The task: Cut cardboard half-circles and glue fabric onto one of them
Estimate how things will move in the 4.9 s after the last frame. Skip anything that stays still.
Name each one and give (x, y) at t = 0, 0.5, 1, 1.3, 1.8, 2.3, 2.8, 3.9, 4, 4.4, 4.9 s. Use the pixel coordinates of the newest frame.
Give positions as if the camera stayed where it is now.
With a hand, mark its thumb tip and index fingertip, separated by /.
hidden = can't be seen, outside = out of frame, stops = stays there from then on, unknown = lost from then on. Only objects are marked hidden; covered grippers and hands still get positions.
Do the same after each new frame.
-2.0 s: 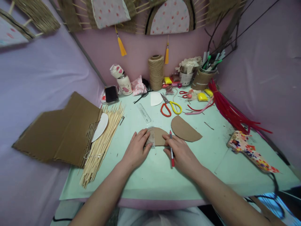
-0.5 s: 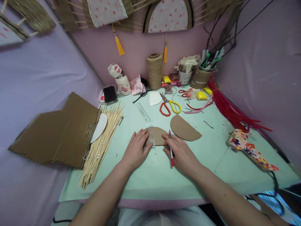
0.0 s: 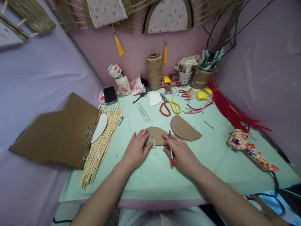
red and silver pen: (171, 149) (171, 149) (171, 149) (171, 149) (171, 149) (171, 149) (171, 149) (172, 149) (172, 149) (185, 144) (165, 126)
right hand: (166, 148)/(165, 149) (166, 148)/(166, 149) (166, 148)/(165, 149) (166, 148)/(165, 149) (166, 148)/(165, 149) (166, 148)/(165, 149) (166, 148)/(166, 149) (166, 148)/(165, 149) (166, 148)/(165, 149) (173, 136)/(167, 135) (159, 123)/(158, 127)

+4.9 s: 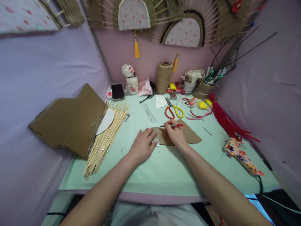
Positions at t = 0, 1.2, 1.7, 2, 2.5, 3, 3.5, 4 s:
red and silver pen: (172, 126) (170, 128) (170, 136) (171, 144) (176, 146) stops
left hand: (157, 141)/(158, 132) (156, 142)/(158, 132) (157, 142)/(158, 132) (157, 142)/(158, 132) (157, 142)/(158, 132) (153, 137)/(154, 128) (157, 143)/(150, 125) (155, 141)/(151, 126)
right hand: (167, 123)/(165, 126) (164, 126)/(165, 130) (164, 134)/(166, 138) (164, 140)/(166, 145) (169, 142)/(168, 145) (169, 145)/(167, 138) (171, 144)/(170, 137) (171, 144)/(168, 138)

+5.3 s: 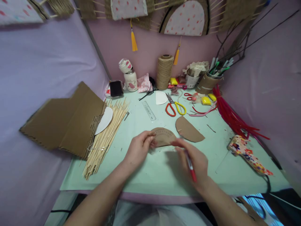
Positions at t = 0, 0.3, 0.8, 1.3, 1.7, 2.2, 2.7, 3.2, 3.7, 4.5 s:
red and silver pen: (189, 163) (175, 137) (179, 139) (176, 140) stops
left hand: (153, 137)/(156, 136) (154, 131)/(158, 129) (162, 146)/(158, 127) (160, 148)/(160, 127) (161, 149)/(161, 129) (160, 146)/(160, 131) stops
right hand: (175, 147)/(172, 138) (168, 141)/(167, 133) (170, 141)/(169, 135) (169, 141)/(167, 139) (170, 143)/(167, 140) (170, 144)/(168, 141) (170, 143)/(167, 140) stops

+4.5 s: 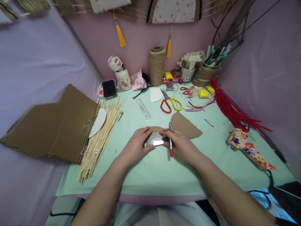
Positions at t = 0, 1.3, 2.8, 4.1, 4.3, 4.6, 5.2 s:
red and silver pen: (171, 140) (170, 140) (171, 139) (168, 148) stops
left hand: (154, 146)/(154, 130) (155, 145)/(155, 133) (154, 146)/(155, 134) (150, 148)/(152, 136) (147, 147)/(150, 139) stops
right hand: (165, 141)/(160, 138) (165, 141)/(160, 138) (165, 142)/(161, 138) (165, 147)/(156, 143) stops

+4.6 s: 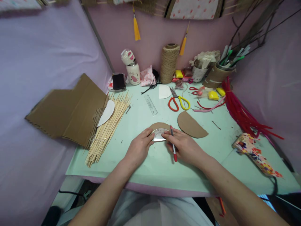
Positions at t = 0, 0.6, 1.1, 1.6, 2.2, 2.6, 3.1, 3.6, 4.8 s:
red and silver pen: (173, 144) (173, 144) (173, 143) (174, 144) (192, 137) (182, 140) (180, 143) (181, 142) (178, 146)
left hand: (153, 139)/(156, 134) (152, 140)/(156, 134) (152, 141)/(156, 135) (157, 145)/(164, 132) (158, 146)/(167, 130) (160, 146)/(166, 135) (162, 143)/(166, 135) (160, 143)/(167, 130) (154, 142)/(159, 138)
right hand: (171, 142)/(161, 139) (171, 143)/(161, 138) (172, 143)/(161, 138) (172, 143)/(162, 139) (183, 137)/(179, 135) (177, 139)/(171, 136) (176, 139)/(170, 137) (175, 140)/(168, 135) (178, 141)/(166, 137)

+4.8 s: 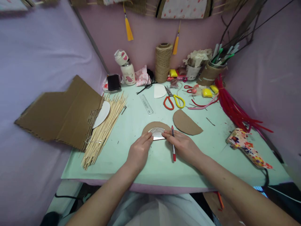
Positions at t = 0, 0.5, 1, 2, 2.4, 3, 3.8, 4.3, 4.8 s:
left hand: (150, 142)/(155, 137) (150, 141)/(155, 137) (150, 142)/(155, 136) (150, 142)/(155, 137) (150, 142)/(155, 137) (150, 142)/(156, 136) (150, 142)/(155, 137) (146, 141)/(152, 129) (147, 140)/(152, 129)

